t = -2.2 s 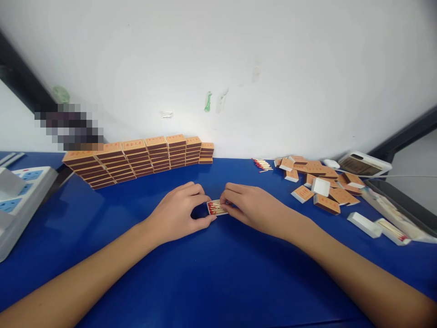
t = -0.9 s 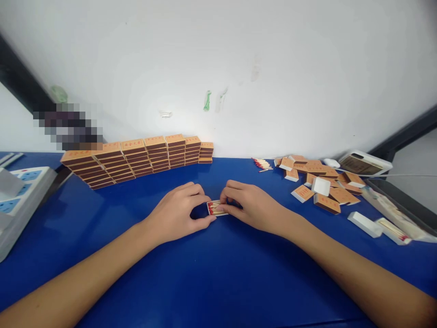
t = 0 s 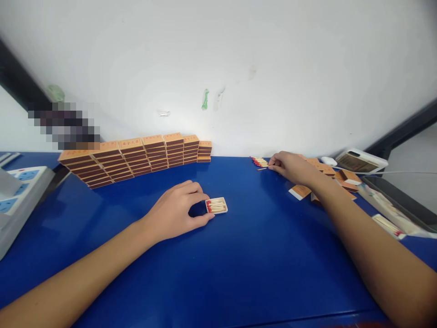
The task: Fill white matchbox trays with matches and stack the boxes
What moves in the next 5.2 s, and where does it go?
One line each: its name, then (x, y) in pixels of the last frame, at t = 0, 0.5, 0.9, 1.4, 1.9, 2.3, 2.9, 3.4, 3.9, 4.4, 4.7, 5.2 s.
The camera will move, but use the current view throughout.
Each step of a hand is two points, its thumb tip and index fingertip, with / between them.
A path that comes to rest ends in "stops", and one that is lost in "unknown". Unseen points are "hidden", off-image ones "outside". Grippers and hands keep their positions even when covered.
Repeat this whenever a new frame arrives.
red-tipped match: (263, 169) (262, 168) (258, 171) (240, 184) (232, 187) (229, 187) (217, 201) (218, 203) stops
left hand: (212, 214)/(212, 202) (212, 214)/(212, 202) (212, 214)/(211, 203) (212, 213)/(211, 201) (212, 213)/(211, 201) (211, 212)/(211, 201) (211, 212)/(211, 201) (212, 212)/(212, 201) (214, 214)/(216, 207) (214, 213)/(215, 211) (215, 217)/(218, 205) (214, 216)/(217, 211)
right hand: (272, 166)/(272, 170) (267, 166)/(270, 170) (260, 170)/(261, 172) (239, 181)/(244, 186) (230, 187)/(230, 189) (230, 186)/(232, 190) (220, 201)/(222, 204) (221, 202)/(223, 204) (225, 204)/(227, 204) (220, 210)/(223, 210) (219, 211)/(223, 210) (222, 206)/(222, 206)

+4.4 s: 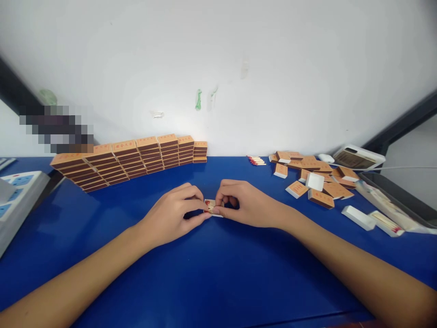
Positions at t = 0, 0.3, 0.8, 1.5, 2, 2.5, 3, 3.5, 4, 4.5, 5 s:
small pile of red-tipped matches: (257, 160) (257, 160) (257, 160) (257, 160) (257, 160) (256, 160) (254, 161) (261, 170) stops
few red-tipped matches: hidden hidden hidden hidden hidden hidden hidden hidden (266, 175) (244, 183) (248, 184)
left hand: (209, 214)/(210, 212) (210, 218)/(213, 206) (209, 217)/(212, 212) (209, 218)/(213, 210) (208, 213)/(211, 206) (208, 213)/(212, 205) (208, 213)/(211, 205) (208, 213)/(212, 206) (207, 212)/(212, 203) (207, 212)/(212, 199) (207, 212)/(213, 198)
right hand: (215, 211)/(219, 210) (214, 212)/(219, 210) (217, 206)/(217, 207) (220, 206)/(220, 208) (262, 163)/(262, 165) (260, 156)/(253, 156) (253, 158)/(251, 167) (270, 169)/(268, 170) (267, 177)/(273, 179) (246, 185)/(251, 185) (251, 184)/(254, 186)

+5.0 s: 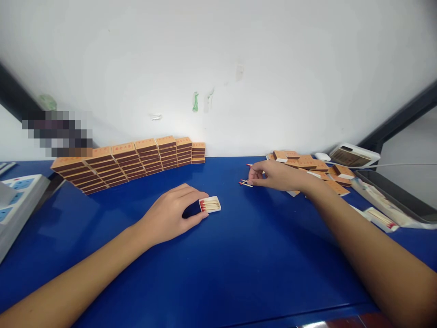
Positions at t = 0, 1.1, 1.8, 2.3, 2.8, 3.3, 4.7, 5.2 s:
few red-tipped matches: (246, 184) (221, 196) (211, 201) (211, 203) (210, 204) hidden hidden hidden
red-tipped match: hidden hidden hidden hidden hidden hidden (261, 173) (220, 193)
left hand: (206, 211)/(211, 198) (206, 212)/(211, 190) (206, 213)/(211, 189) (207, 213)/(211, 189) (208, 213)/(211, 206) stops
right hand: (249, 183)/(252, 185) (224, 198)/(229, 202) (216, 198)/(212, 200) (216, 198)/(213, 202) (215, 202)/(216, 205) (220, 197)/(222, 199) (264, 175)/(265, 176) (227, 192)/(229, 193)

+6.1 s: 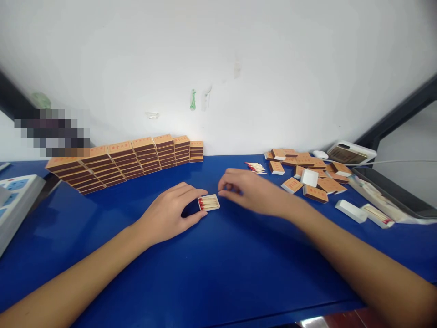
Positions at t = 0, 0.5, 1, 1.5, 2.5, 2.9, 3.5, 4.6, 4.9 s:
pair of red-tipped matches: hidden hidden hidden hidden hidden hidden (255, 173) (236, 182) (234, 187)
right hand: (225, 190)/(225, 192) (264, 175)/(267, 178) (260, 176)/(264, 177) (253, 181)/(260, 182) (254, 169)/(257, 172) (259, 175)/(262, 176) (253, 175)/(258, 175) (234, 182)/(241, 183) (238, 186)/(242, 185)

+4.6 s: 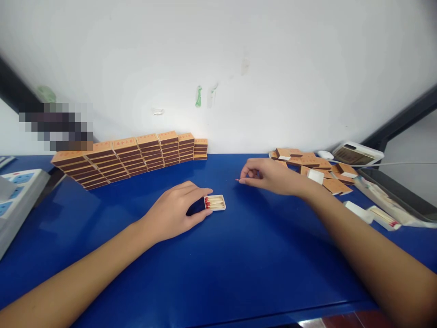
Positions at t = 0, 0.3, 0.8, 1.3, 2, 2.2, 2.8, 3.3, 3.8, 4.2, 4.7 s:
pair of red-tipped matches: (240, 180) (238, 185) (238, 185) (236, 185) (219, 191) (211, 201) hidden hidden hidden hidden hidden
small bunch of red-tipped matches: hidden hidden hidden hidden hidden hidden hidden hidden (266, 173) (262, 173) (239, 181)
left hand: (210, 209)/(215, 192) (209, 209)/(214, 191) (209, 209)/(214, 190) (209, 209)/(214, 190) (209, 209)/(213, 188) (211, 209)/(213, 189) (210, 210)/(209, 206) (209, 206)/(214, 207) (208, 207)/(216, 208) (210, 207)/(217, 201) (210, 208)/(214, 192)
right hand: (238, 181)/(245, 182) (242, 185)/(245, 183) (250, 182)/(252, 183) (239, 184)/(236, 181) (225, 190)/(225, 193) (216, 201)/(217, 205) (242, 176)/(243, 179) (254, 169)/(258, 173) (266, 174)/(272, 178) (263, 173)/(268, 173) (242, 182)/(245, 184)

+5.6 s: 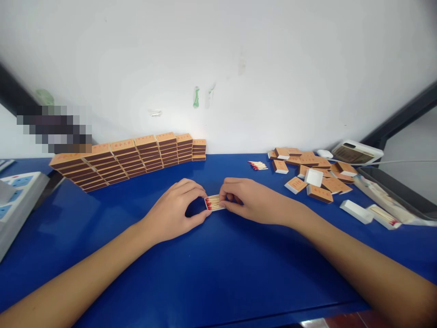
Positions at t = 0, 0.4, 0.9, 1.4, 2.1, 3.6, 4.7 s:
white matchbox tray with matches: (215, 203) (215, 204) (210, 199) (201, 183) (203, 180) (204, 181) (198, 181)
orange matchbox sleeve: (199, 143) (199, 143) (197, 142) (217, 141) (220, 173) (220, 176) (212, 178)
left hand: (209, 211)/(210, 199) (208, 211)/(209, 200) (206, 207)/(206, 199) (196, 190)/(195, 183) (198, 188)/(197, 177) (205, 189)/(200, 177) (204, 189)/(201, 178)
right hand: (223, 202)/(226, 206) (217, 174)/(218, 175) (201, 149)/(205, 145) (219, 146)/(224, 152) (227, 179)/(229, 181) (226, 169)/(214, 164) (210, 185)/(203, 175)

